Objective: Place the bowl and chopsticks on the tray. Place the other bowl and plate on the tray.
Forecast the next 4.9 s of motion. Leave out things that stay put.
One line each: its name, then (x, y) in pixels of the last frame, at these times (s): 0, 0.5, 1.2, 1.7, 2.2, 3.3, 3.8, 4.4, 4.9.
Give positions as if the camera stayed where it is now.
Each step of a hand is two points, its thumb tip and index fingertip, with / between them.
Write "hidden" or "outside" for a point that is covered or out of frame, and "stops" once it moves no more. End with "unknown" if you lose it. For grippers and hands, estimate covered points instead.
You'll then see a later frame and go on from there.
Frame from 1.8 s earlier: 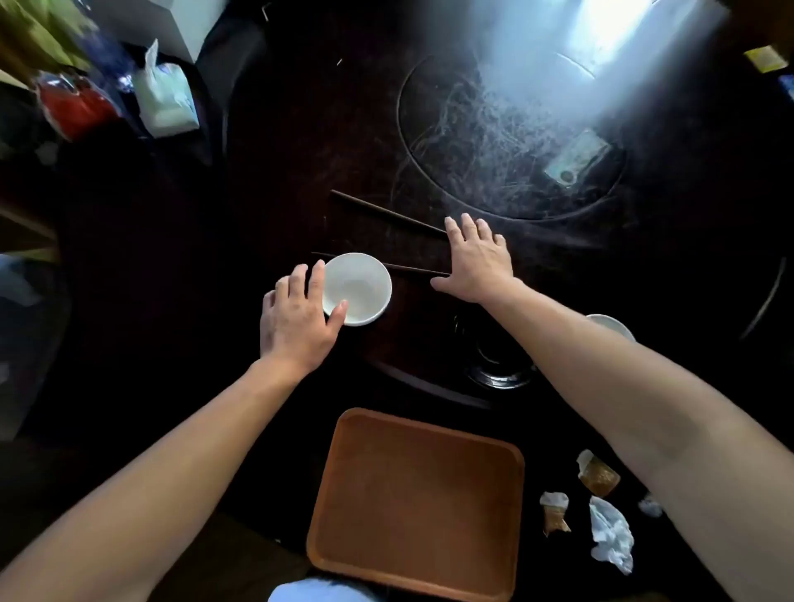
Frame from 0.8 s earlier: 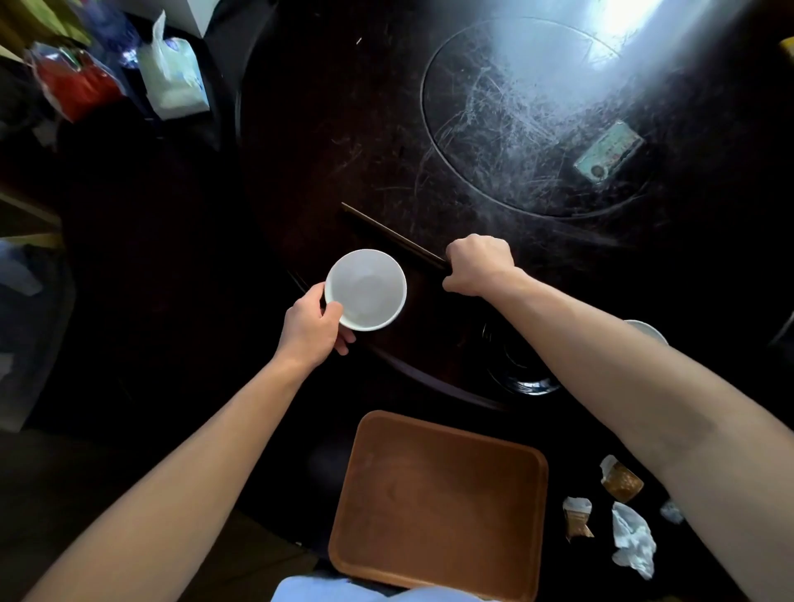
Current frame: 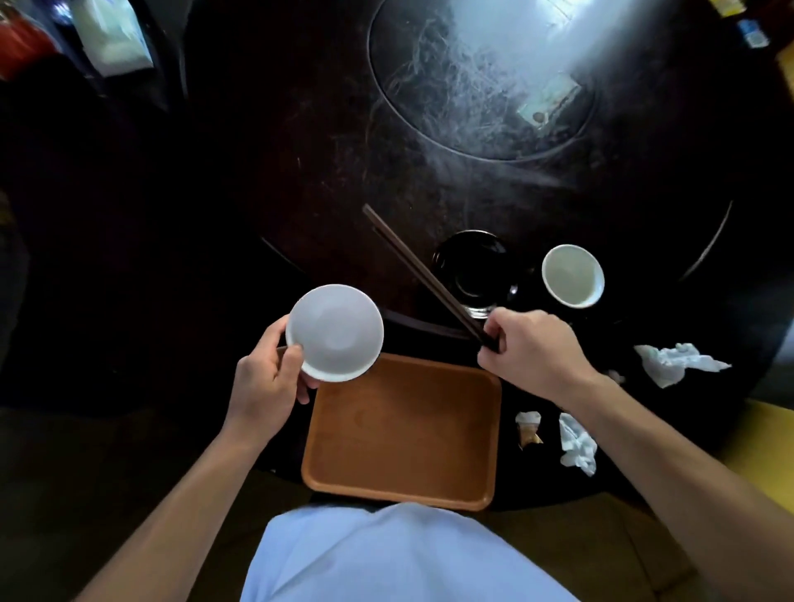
white bowl: (335, 333) (350, 427) (353, 417) (344, 411) (346, 397) stops
pair of dark chopsticks: (431, 278) (418, 380) (408, 382) (389, 378) (409, 371) stops
black saucer: (475, 273) (475, 273) (475, 273) (475, 273) (475, 273) (484, 277) (480, 275) (475, 358) (460, 430)
black cup with white interior: (572, 277) (572, 277) (572, 277) (572, 277) (572, 277) (572, 277) (565, 271) (575, 285) (508, 365)
left hand: (295, 344)/(299, 315) (318, 443)/(315, 413) (323, 431)/(320, 405) (314, 425)/(310, 399) (317, 411)/(306, 381) (443, 272)/(431, 254) (438, 273)/(436, 239) (426, 358)/(417, 320) (419, 440)/(406, 402)
right hand: (482, 353)/(490, 344) (470, 412)/(474, 396) (465, 393)/(472, 384) (446, 382)/(449, 375) (459, 378)/(464, 371) (592, 317)/(578, 321) (580, 310)/(567, 320) (601, 331)/(588, 349) (546, 409)/(538, 428)

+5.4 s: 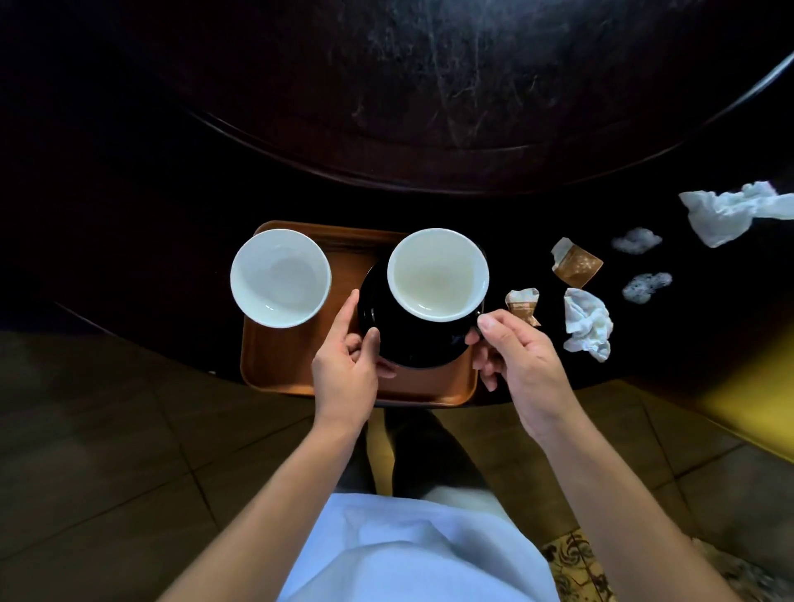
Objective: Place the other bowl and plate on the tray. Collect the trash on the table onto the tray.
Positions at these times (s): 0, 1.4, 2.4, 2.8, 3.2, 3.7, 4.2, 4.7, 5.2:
black cup with white interior: (438, 276) (425, 295) stops
crumpled brown wrapper: (522, 305) (522, 305) (527, 312) (581, 265) (589, 275) (596, 269) (504, 349) (341, 370) (340, 361)
flat brown wrapper: (576, 263) (576, 263) (576, 263) (584, 268) (584, 278) (583, 291) hidden hidden hidden
small crumpled white tissue: (587, 324) (590, 321) (569, 332) (708, 236) (687, 238) (708, 231) (588, 329) (432, 383) (426, 371)
long crumpled white tissue: (732, 211) (732, 211) (732, 211) (736, 205) (676, 208) (696, 197) (558, 279) (426, 339) (431, 340)
left hand: (376, 331)/(350, 291) (391, 341)/(383, 310) (537, 324)/(522, 293) (600, 281)/(580, 246) (600, 291)/(590, 262) (607, 283)/(608, 253) (523, 375)/(517, 337) (348, 393)/(338, 361) (349, 385)/(334, 348)
right hand: (484, 318)/(468, 342) (577, 353)/(582, 331) (586, 351)/(590, 329) (737, 243)/(745, 237) (711, 239)/(717, 235) (741, 227)/(751, 223) (606, 325)/(616, 318) (445, 391)/(440, 378) (442, 382)/(441, 369)

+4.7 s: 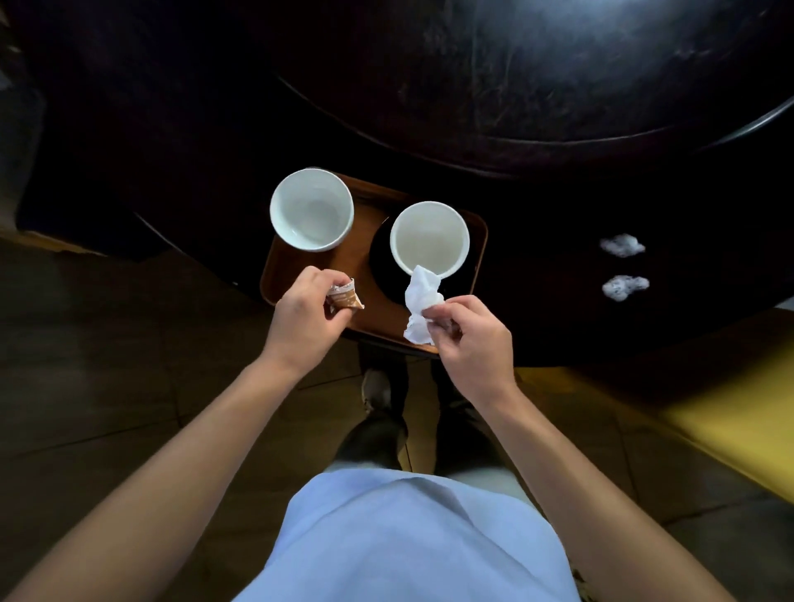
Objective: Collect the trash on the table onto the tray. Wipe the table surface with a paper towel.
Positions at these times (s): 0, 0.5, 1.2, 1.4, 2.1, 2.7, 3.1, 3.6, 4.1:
small crumpled white tissue: (421, 325) (415, 321) (423, 330) (454, 327) (566, 329) (592, 317) (608, 313) (694, 295) (656, 240)
long crumpled white tissue: (423, 289) (426, 296) (447, 306) (462, 294) (538, 298) (439, 318) (419, 320) (396, 329) (396, 329)
left hand: (348, 312)/(345, 282) (349, 310)/(343, 277) (350, 317)/(343, 282) (365, 308)/(349, 269) (553, 319)/(537, 276) (426, 326)/(425, 310) (420, 327)/(402, 315) (553, 339)/(544, 308) (544, 315)/(525, 270)
right hand: (430, 323)/(428, 312) (429, 323)/(431, 313) (444, 328)/(445, 319) (482, 314)/(486, 309) (575, 305)/(570, 299) (601, 306)/(600, 297) (619, 307)/(620, 297) (700, 292)/(699, 283) (680, 235)/(681, 232)

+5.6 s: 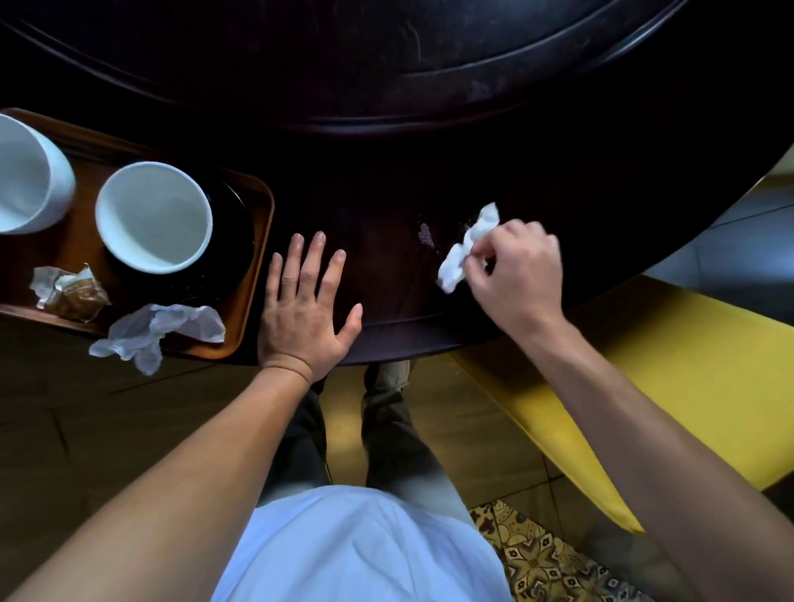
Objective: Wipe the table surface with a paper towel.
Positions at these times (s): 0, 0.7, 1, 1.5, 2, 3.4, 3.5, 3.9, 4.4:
small crumpled white tissue: (466, 248) (452, 266) (402, 210) (479, 260) (439, 302) (415, 195) (396, 234) (504, 236) (423, 320)
right hand: (475, 255)/(482, 257) (468, 265)/(475, 271) (417, 205)/(426, 202) (494, 265)/(502, 271) (448, 299)/(455, 305) (430, 206)/(433, 198) (413, 239)/(415, 236) (518, 241)/(520, 239) (436, 318)/(439, 321)

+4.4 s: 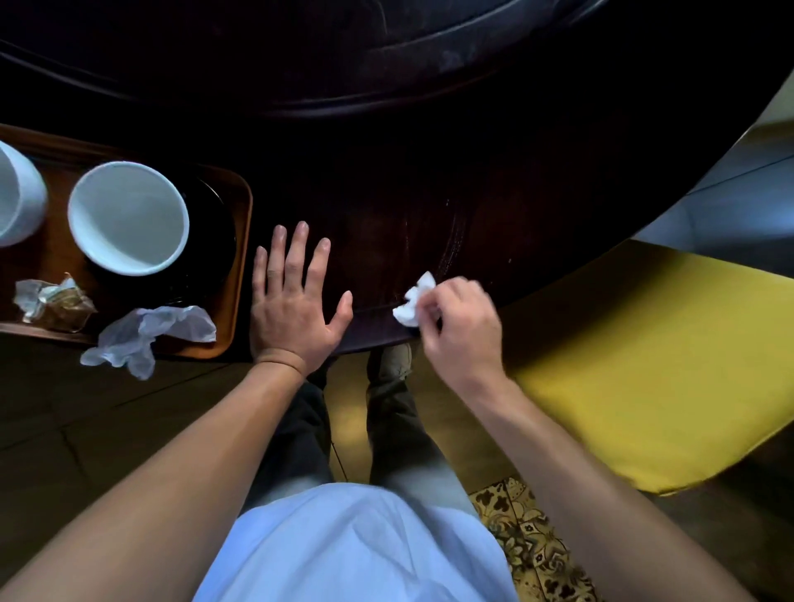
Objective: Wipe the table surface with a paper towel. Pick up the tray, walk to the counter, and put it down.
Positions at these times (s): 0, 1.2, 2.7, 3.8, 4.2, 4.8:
white bowl: (15, 194) (15, 194) (15, 194) (15, 194) (15, 194) outside
small crumpled white tissue: (414, 302) (396, 239) (392, 302) (207, 313) (204, 322) (204, 326)
left hand: (343, 290)/(316, 238) (343, 291)/(316, 237) (339, 295)/(314, 245) outside outside outside
right hand: (427, 299)/(430, 301) (413, 239)/(405, 241) (405, 302)/(398, 290) (205, 325)/(200, 319) (224, 288)/(252, 269) (222, 279)/(231, 285)

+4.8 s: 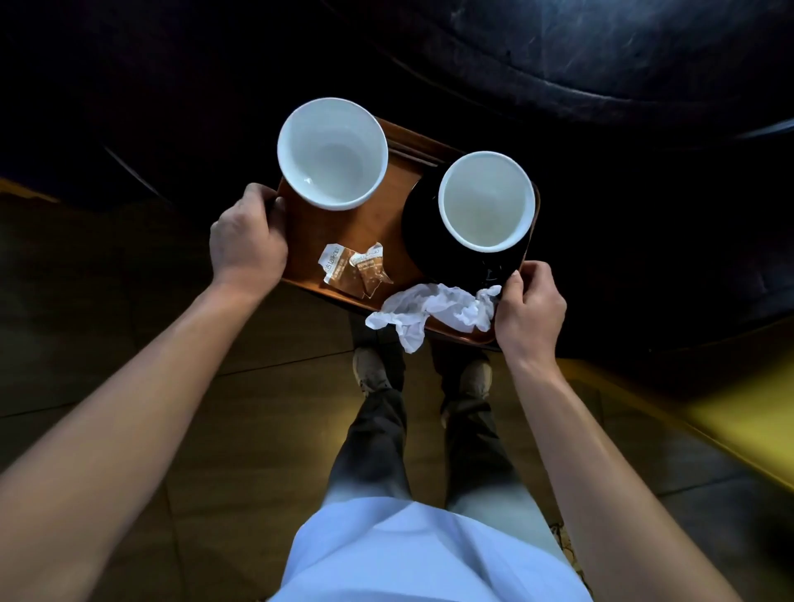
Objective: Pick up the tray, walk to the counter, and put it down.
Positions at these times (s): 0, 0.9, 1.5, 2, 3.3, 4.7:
white bowl: (333, 154) (6, 134) outside hidden hidden outside
pair of dark chopsticks: (416, 154) outside hidden hidden hidden outside
black saucer: (468, 228) (514, 129) hidden hidden hidden outside
black cup with white interior: (486, 202) outside hidden hidden hidden hidden
crumpled brown wrapper: (371, 268) (344, 392) outside outside outside outside
flat brown wrapper: (342, 269) (276, 423) outside outside outside outside
small crumpled white tissue: (478, 309) (686, 333) hidden hidden hidden outside
long crumpled white tissue: (419, 312) (512, 409) outside outside outside outside
brown rectangular tray: (403, 230) (322, 250) outside hidden hidden outside
left hand: (278, 198)/(267, 197) outside unknown
right hand: (519, 270)/(514, 277) (683, 156)/(701, 12) unknown

